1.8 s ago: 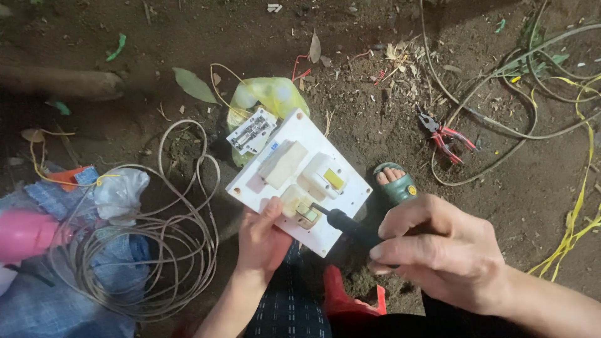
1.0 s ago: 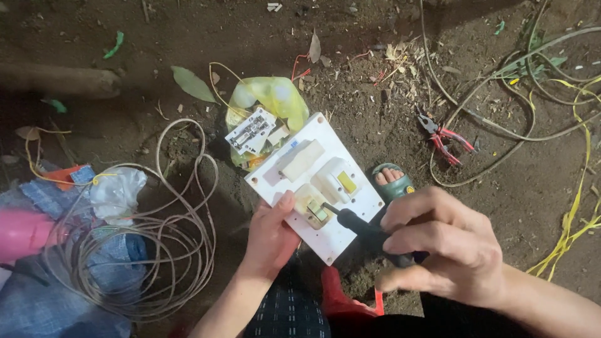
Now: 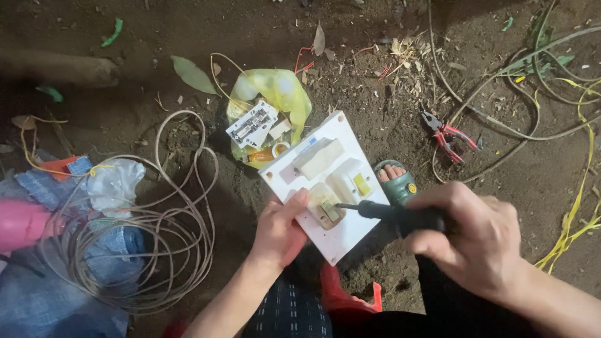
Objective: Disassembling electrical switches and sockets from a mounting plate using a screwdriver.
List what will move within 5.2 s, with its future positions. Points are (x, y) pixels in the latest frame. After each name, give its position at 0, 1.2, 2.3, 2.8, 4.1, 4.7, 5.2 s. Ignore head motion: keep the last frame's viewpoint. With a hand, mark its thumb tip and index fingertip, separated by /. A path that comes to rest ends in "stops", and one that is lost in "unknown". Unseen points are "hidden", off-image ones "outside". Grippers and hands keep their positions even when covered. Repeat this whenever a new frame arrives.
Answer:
white mounting plate with switches: (325, 186) (309, 187) (310, 183) (313, 181) (307, 179) (302, 178) (308, 180)
black-handled screwdriver: (393, 214) (370, 218) (368, 218) (385, 225) (377, 221) (366, 212) (372, 219)
left hand: (304, 195)/(305, 161) (296, 192)/(292, 164) (297, 197)/(295, 168) (296, 196)/(296, 162) (291, 193)/(291, 161) (290, 192)/(286, 164) (295, 195)/(294, 161)
right hand: (406, 246)/(412, 207) (400, 245)/(371, 226) (392, 244)/(379, 225) (391, 262)/(398, 219) (383, 270)/(386, 212) (404, 231)/(371, 224) (384, 239)/(389, 223)

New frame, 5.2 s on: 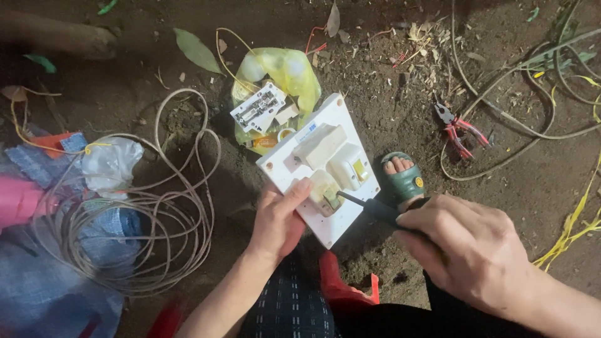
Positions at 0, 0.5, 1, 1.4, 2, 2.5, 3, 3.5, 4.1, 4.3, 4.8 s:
white mounting plate with switches: (319, 170) (322, 171) (320, 170) (318, 171) (319, 171) (319, 169) (319, 168) (317, 168) (313, 154) (321, 151) (313, 154)
black-handled screwdriver: (388, 215) (393, 219) (386, 214) (385, 213) (384, 203) (384, 220) (372, 220) (372, 219) (376, 217) (375, 218) (363, 213)
left hand: (305, 185)/(305, 149) (302, 185)/(300, 150) (301, 181)/(302, 152) (303, 181)/(301, 142) (300, 178)/(305, 151) (304, 177)/(308, 151) (308, 182)/(320, 190) (305, 178)/(311, 157) (317, 183)/(318, 168) (321, 187)/(319, 159) (312, 182)/(315, 171)
right hand: (400, 236)/(407, 220) (407, 260)/(407, 218) (403, 270)/(405, 237) (413, 242)/(419, 235) (423, 231)/(427, 226) (408, 260)/(412, 232) (392, 254)/(394, 235) (398, 254)/(407, 232) (385, 236)/(373, 202) (373, 231)/(359, 207) (371, 226)/(354, 189)

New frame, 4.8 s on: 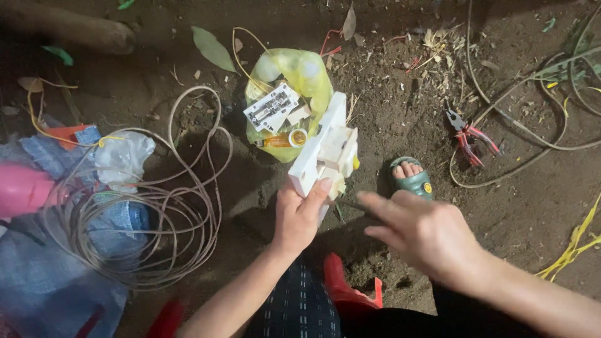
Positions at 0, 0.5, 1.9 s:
white mounting plate with switches: (326, 154) (326, 147) (335, 143)
black-handled screwdriver: (374, 215) (355, 201) (385, 185)
left hand: (325, 182)/(327, 172) (331, 181)/(323, 153) (337, 157)/(329, 138)
right hand: (382, 228)/(366, 190) (393, 224)/(364, 195) (390, 193)/(384, 164)

